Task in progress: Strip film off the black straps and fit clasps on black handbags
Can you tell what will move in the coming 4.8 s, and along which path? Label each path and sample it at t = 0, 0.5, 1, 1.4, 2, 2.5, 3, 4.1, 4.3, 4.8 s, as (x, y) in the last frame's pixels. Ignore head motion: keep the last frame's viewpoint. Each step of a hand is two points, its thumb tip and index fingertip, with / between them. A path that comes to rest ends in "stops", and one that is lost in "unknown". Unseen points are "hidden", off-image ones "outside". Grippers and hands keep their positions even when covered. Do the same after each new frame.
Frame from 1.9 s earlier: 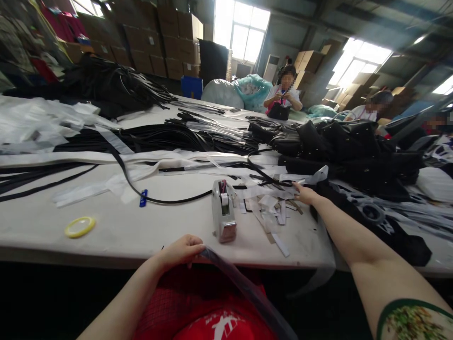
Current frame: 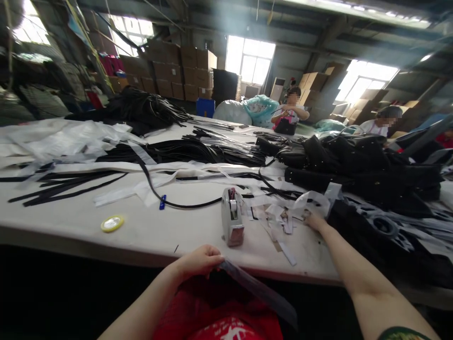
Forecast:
black strap in translucent film sleeve: (258, 286) (248, 296) (262, 266) (295, 291) (282, 274) (286, 275) (280, 272) (301, 289) (286, 276) (284, 252)
long translucent film strip: (315, 201) (331, 212) stops
left hand: (228, 256)/(218, 268) (266, 287)/(259, 302) (246, 227)/(249, 236) (284, 304)/(278, 305) (285, 265)/(286, 284) (282, 282)/(278, 278) (280, 249)/(287, 267) (291, 281)/(276, 289) (285, 249)/(284, 284) (290, 241)/(288, 242)
right hand: (303, 214)/(306, 213) (271, 300)/(259, 269) (270, 306)/(260, 317) (309, 282)/(300, 311) unknown

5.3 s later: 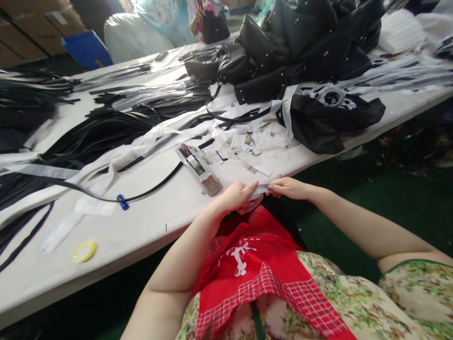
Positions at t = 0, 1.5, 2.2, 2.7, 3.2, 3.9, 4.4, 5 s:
black strap in translucent film sleeve: (255, 195) (261, 230) (251, 236) (244, 237) stops
long white paper strip: hidden hidden hidden hidden hidden (247, 182) (247, 180) (240, 171)
left hand: (260, 181)/(253, 203) (261, 212)/(260, 201) (250, 221)/(254, 224) (240, 224)/(244, 228) (238, 221)/(244, 224) (237, 217)/(246, 222) stops
right hand: (267, 188)/(269, 196) (259, 226)/(258, 226) (249, 238)/(243, 232) (239, 213)/(245, 220) (219, 160)/(219, 163) (269, 185)/(276, 186) (260, 181)/(262, 179) (257, 175)/(259, 161)

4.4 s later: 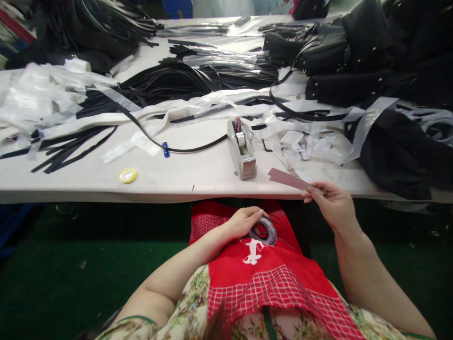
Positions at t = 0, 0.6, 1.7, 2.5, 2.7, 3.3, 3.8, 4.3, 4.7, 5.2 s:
black strap in translucent film sleeve: (263, 230) (262, 231) (262, 233) (264, 235) (263, 236) (265, 236) (267, 240) (250, 218) (252, 210) (249, 209)
long white paper strip: (289, 180) (280, 168) stops
short white paper strip: hidden hidden (260, 225) (265, 216) (263, 216) (265, 223) (268, 228) (249, 208) stops
left hand: (266, 212)/(268, 220) (264, 210)/(267, 218) (262, 211)/(262, 225) (264, 219)/(268, 225) (260, 218)/(263, 226) (265, 225)/(257, 216) (269, 239)/(268, 232) (252, 207)/(256, 208) (256, 211)/(257, 204) (251, 210)/(253, 202)
right hand: (305, 188)/(305, 187) (298, 180)/(306, 167) (261, 220)/(262, 221) (259, 212)/(261, 218) (260, 212)/(261, 217) (262, 221)/(265, 223) (264, 227)/(270, 226) (265, 224)/(249, 206) (255, 154)/(252, 157) (249, 168)/(252, 176)

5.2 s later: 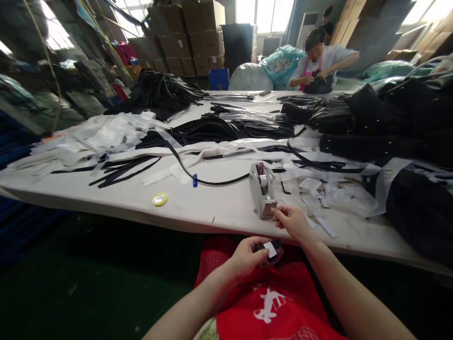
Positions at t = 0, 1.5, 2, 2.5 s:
black strap in translucent film sleeve: (270, 252) (271, 235) (309, 238) (360, 205)
short white paper strip: (270, 249) (273, 248) (303, 247) hidden
right hand: (271, 208)/(273, 216) (269, 243)/(269, 251) (313, 259)/(308, 247) (376, 212)/(385, 206)

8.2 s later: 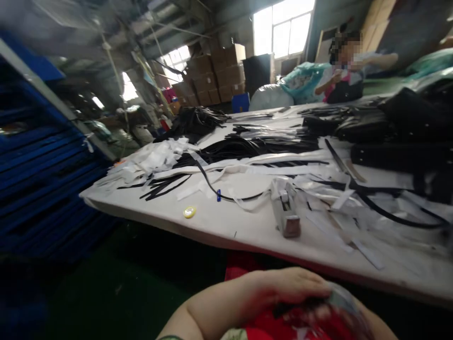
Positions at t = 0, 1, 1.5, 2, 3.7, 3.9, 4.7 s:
second black strap in translucent film sleeve: (340, 304) (366, 298) (415, 299) (394, 300) (355, 277) (360, 279) (356, 275)
left hand: (331, 292)/(331, 308) (347, 296)/(352, 298) (406, 306)/(379, 314) (389, 294)/(370, 287) (364, 293)/(338, 287) (353, 261)/(354, 296) (356, 277)/(332, 267)
right hand: (342, 300)/(333, 288) (384, 310)/(362, 333) (409, 306)/(399, 266) (406, 317)/(373, 327) unknown

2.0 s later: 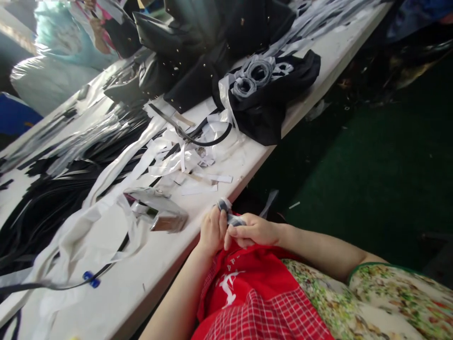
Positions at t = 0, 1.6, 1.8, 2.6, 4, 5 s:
second black strap in translucent film sleeve: (231, 214) (215, 221) (206, 233) (215, 220) (219, 244) (234, 258)
left hand: (229, 213)/(227, 213) (221, 230)/(219, 234) (193, 227)/(215, 243) (215, 222)/(211, 224) (215, 236)/(218, 225) (223, 240)/(231, 235)

